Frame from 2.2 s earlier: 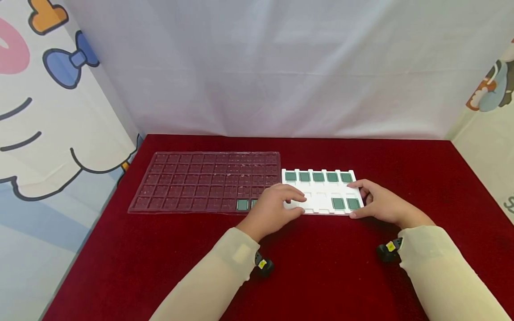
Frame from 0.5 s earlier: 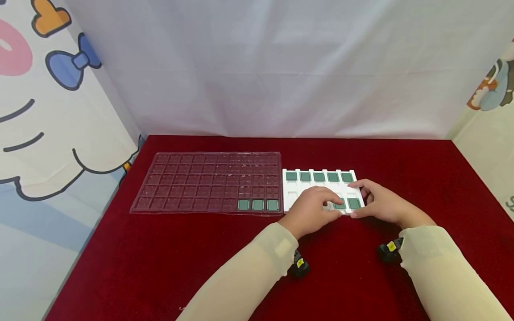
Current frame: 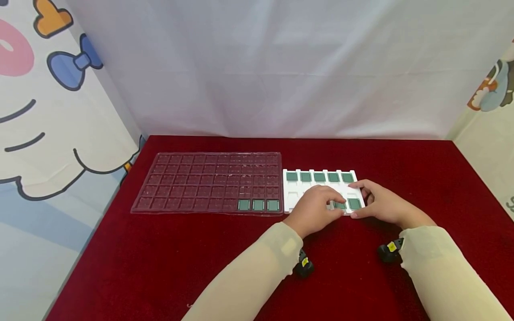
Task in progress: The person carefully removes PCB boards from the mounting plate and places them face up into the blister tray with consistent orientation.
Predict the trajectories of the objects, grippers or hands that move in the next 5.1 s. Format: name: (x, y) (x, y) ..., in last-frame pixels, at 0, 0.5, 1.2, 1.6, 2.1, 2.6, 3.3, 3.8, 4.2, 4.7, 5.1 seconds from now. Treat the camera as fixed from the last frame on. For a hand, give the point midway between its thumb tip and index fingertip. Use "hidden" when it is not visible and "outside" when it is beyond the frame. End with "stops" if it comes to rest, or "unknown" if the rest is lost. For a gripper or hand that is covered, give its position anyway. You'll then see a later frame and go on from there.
small green square PCB: (340, 204) (340, 204) (339, 203) (339, 204) (339, 204) (338, 201) (333, 198) (324, 199) (316, 199) (302, 195) (293, 194)
left hand: (336, 204) (336, 202) (334, 202) (333, 202) (333, 202) (332, 200) (327, 197) (318, 197) (311, 197) (300, 194) (291, 193)

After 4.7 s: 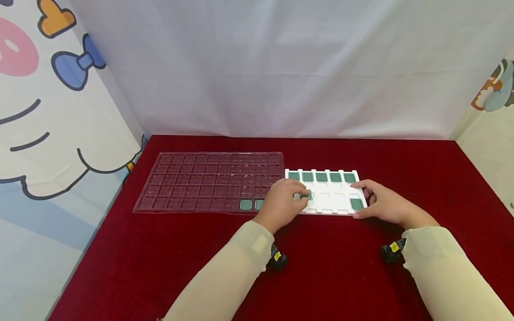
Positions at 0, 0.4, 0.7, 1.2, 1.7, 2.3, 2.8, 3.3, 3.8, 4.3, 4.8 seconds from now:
small green square PCB: (304, 195) (295, 194) (288, 194) (275, 194) (264, 193) (251, 194) (241, 194) (233, 195) (230, 194) (232, 199) (232, 203)
left hand: (302, 194) (293, 193) (287, 193) (274, 192) (265, 192) (251, 194) (241, 194) (234, 196) (231, 195) (233, 198) (232, 201)

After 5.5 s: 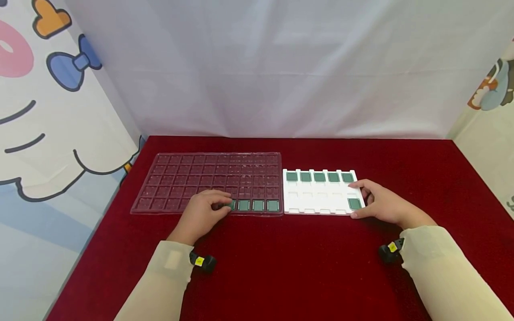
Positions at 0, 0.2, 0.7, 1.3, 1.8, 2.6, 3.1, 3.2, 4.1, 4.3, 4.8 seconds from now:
left hand: (230, 202) (231, 201) (235, 202) (246, 201) (260, 198) (281, 197) (291, 198) (292, 199) (314, 204) (318, 205) (324, 206)

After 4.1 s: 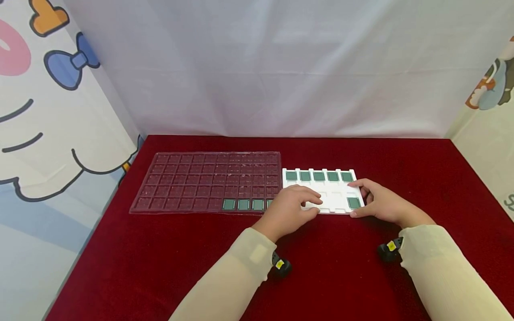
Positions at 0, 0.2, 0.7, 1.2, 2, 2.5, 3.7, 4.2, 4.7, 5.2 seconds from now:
left hand: (313, 203) (318, 204) (324, 205) (332, 202) (342, 199) (345, 198) (346, 205) (345, 205) (349, 199) (349, 196)

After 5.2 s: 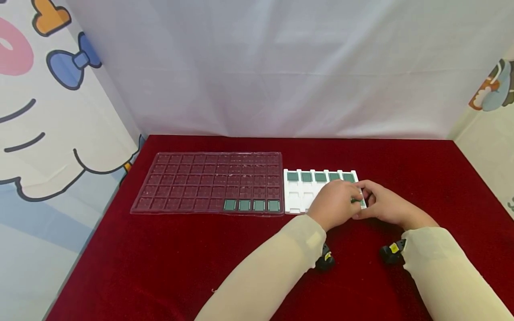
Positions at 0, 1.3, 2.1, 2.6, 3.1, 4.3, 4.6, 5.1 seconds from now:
small green square PCB: (356, 200) (333, 203) (319, 204) (309, 206) (297, 205) (266, 201) (259, 199) (246, 195)
left hand: (350, 198) (328, 201) (314, 203) (305, 204) (295, 203) (266, 200) (259, 198) (246, 195)

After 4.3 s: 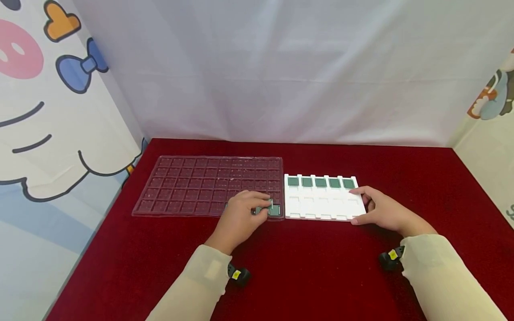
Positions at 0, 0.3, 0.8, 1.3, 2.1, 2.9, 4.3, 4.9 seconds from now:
small green square PCB: (267, 205) (260, 202) (246, 199) (234, 198) (219, 201) (217, 204) stops
left hand: (266, 204) (260, 202) (247, 199) (235, 198) (221, 200) stops

